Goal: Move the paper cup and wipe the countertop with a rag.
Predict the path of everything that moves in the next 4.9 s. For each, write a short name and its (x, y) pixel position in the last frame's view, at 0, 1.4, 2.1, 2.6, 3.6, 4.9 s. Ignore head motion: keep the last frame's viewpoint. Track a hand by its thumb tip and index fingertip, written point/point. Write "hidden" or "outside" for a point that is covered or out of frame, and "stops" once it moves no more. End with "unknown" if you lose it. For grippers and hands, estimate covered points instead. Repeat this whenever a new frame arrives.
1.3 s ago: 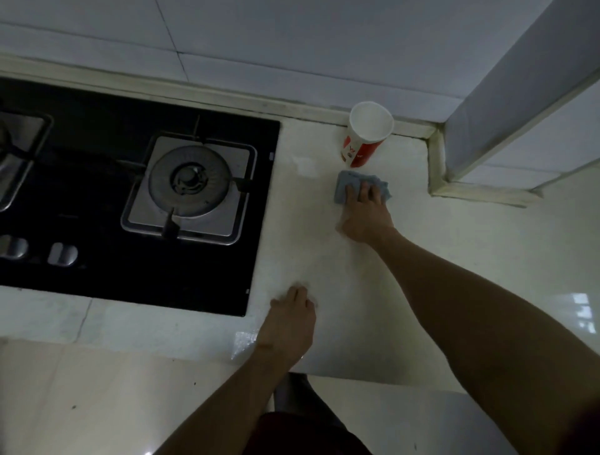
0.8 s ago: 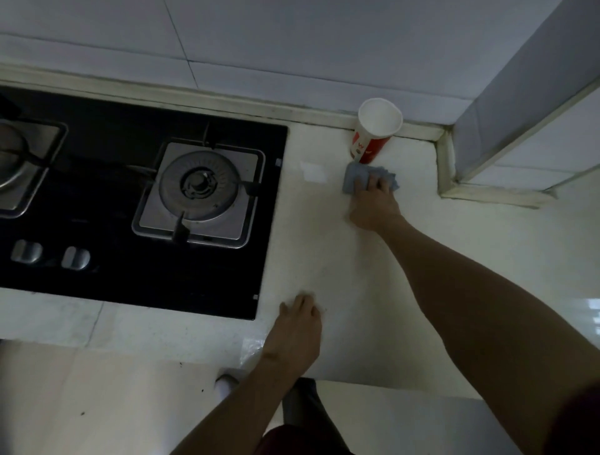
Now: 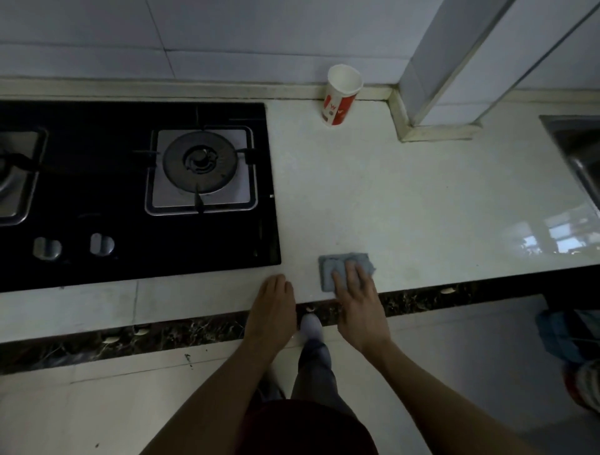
blue-grey rag: (345, 270) (291, 141) (288, 103) (303, 111) (323, 256) (316, 249)
left hand: (295, 302)/(291, 279) (306, 258)/(294, 236) (306, 263)/(301, 244) (315, 265)/(303, 244) (298, 314)/(290, 287) (292, 316)/(289, 308)
right hand: (342, 309)/(338, 273) (286, 172)/(280, 139) (289, 129)/(278, 102) (302, 138)/(293, 107) (316, 304)/(315, 259) (318, 284)/(310, 249)

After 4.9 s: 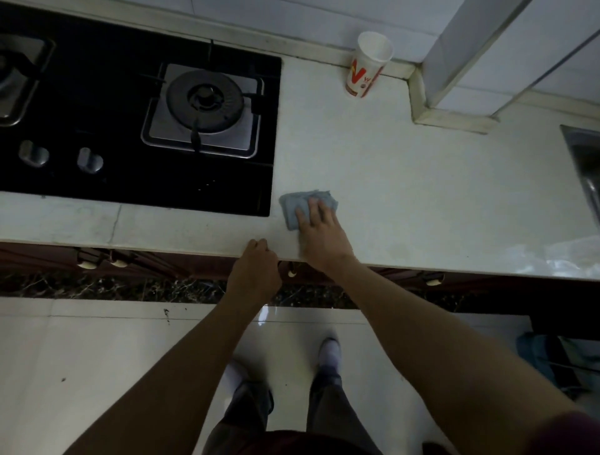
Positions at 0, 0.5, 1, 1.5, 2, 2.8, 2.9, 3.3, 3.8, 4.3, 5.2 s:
blue-grey rag: (307, 207) (468, 212) (394, 237) (470, 244) (520, 186) (412, 182) (440, 189) (371, 179) (391, 124) (427, 138) (412, 169)
left hand: (271, 266)/(269, 259) (353, 284)/(349, 264) (359, 282)/(363, 258) (405, 278)/(401, 267) (435, 262)/(423, 238) (404, 257)/(403, 244) (376, 256)/(377, 244) (359, 257)/(360, 249) (364, 240)/(361, 221) (370, 246)/(365, 254) (380, 267)/(386, 252)
right hand: (303, 242)/(301, 207) (456, 236)/(464, 211) (376, 270)/(383, 233) (467, 284)/(465, 248) (500, 193)/(510, 184) (417, 190)/(402, 189) (442, 193)/(429, 192) (370, 189)/(370, 180) (386, 130)/(380, 130) (412, 145)/(421, 140) (417, 189)/(406, 178)

